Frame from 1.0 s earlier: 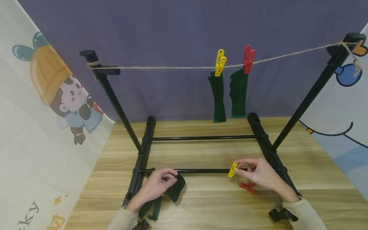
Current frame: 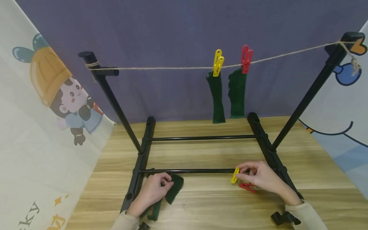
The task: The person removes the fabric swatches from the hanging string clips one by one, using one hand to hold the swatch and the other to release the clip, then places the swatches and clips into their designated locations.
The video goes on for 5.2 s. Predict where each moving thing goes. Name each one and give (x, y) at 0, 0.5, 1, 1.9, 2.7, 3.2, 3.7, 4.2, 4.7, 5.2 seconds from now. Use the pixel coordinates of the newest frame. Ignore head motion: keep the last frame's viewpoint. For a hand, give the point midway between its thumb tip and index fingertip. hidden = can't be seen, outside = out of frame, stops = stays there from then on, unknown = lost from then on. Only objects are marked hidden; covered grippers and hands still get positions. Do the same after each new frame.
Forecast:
yellow clothespin: (235, 176) (235, 177) (237, 177) (236, 189) stops
left hand: (174, 185) (173, 189) (175, 185) (178, 181) (175, 174) (172, 169) (172, 167) (171, 166) (172, 163) (175, 160)
right hand: (239, 174) (238, 179) (241, 180) (245, 194) (245, 183) (245, 177) (245, 174) (244, 170) (245, 166) (244, 160)

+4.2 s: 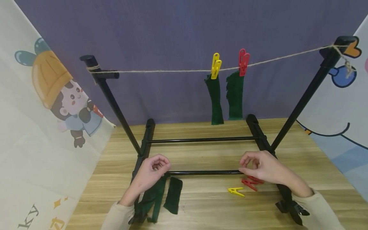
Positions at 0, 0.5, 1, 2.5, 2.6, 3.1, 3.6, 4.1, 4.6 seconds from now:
left hand: (171, 167) (172, 164) (174, 162) (185, 147) (187, 146) (192, 142) (197, 139) (198, 134) (203, 128)
right hand: (243, 171) (243, 167) (243, 161) (242, 138) (242, 137) (238, 135) (237, 129) (235, 125) (234, 112)

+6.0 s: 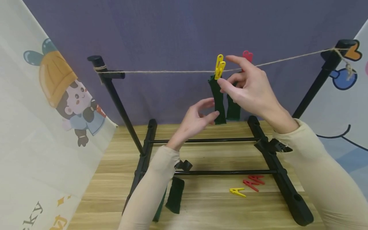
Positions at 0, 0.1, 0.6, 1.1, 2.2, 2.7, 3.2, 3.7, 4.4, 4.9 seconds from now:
long green fabric swatch: (218, 100) (218, 100) (219, 99) (219, 103) (216, 105) (213, 104) (208, 105) (206, 107) (202, 110) (200, 114)
yellow clothespin: (220, 67) (220, 67) (220, 67) (219, 68) (221, 71) (221, 70) (220, 70) (224, 65) (223, 73) (222, 85)
left hand: (218, 105) (219, 104) (220, 101) (220, 102) (216, 106) (212, 106) (208, 107) (205, 109) (201, 113) (199, 117)
right hand: (223, 69) (222, 68) (221, 64) (220, 66) (227, 70) (227, 67) (227, 66) (233, 62) (229, 74) (227, 87)

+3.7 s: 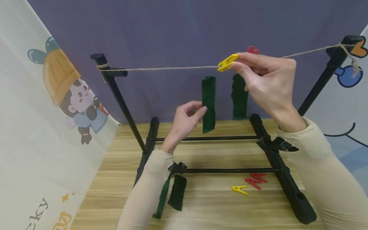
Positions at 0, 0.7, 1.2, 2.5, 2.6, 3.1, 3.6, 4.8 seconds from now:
long green fabric swatch: (209, 105) (205, 109) (202, 112) (201, 128) (201, 130) (202, 133) (200, 137) (193, 153)
yellow clothespin: (227, 63) (226, 71) (224, 83) (224, 100) (223, 102) (223, 109) (225, 115) (227, 126)
left hand: (208, 107) (203, 111) (201, 115) (200, 125) (200, 126) (201, 131) (198, 134) (191, 149)
right hand: (237, 60) (232, 72) (230, 85) (229, 104) (229, 106) (230, 114) (231, 120) (233, 130)

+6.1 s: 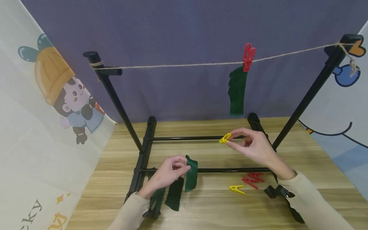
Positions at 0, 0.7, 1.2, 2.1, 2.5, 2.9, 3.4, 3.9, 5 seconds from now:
long green fabric swatch: (192, 172) (193, 182) (193, 191) (191, 196) stops
yellow clothespin: (225, 138) (226, 150) (230, 158) (233, 175) (232, 177) (233, 177) (232, 181) stops
left hand: (191, 168) (192, 178) (192, 186) (190, 194) (190, 194) (188, 191) (188, 184) (192, 176) (196, 163)
right hand: (232, 142) (233, 153) (237, 161) (240, 178) (240, 180) (241, 179) (243, 173) (247, 165) (252, 147)

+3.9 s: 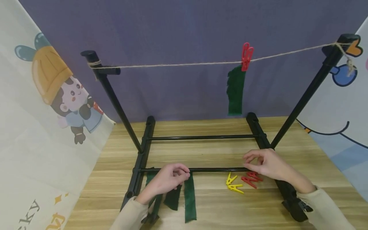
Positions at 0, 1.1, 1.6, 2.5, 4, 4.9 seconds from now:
left hand: (191, 176) (195, 162) (197, 156) (201, 145) (214, 124) (224, 106)
right hand: (246, 165) (250, 147) (252, 138) (250, 127) (262, 86) (263, 52)

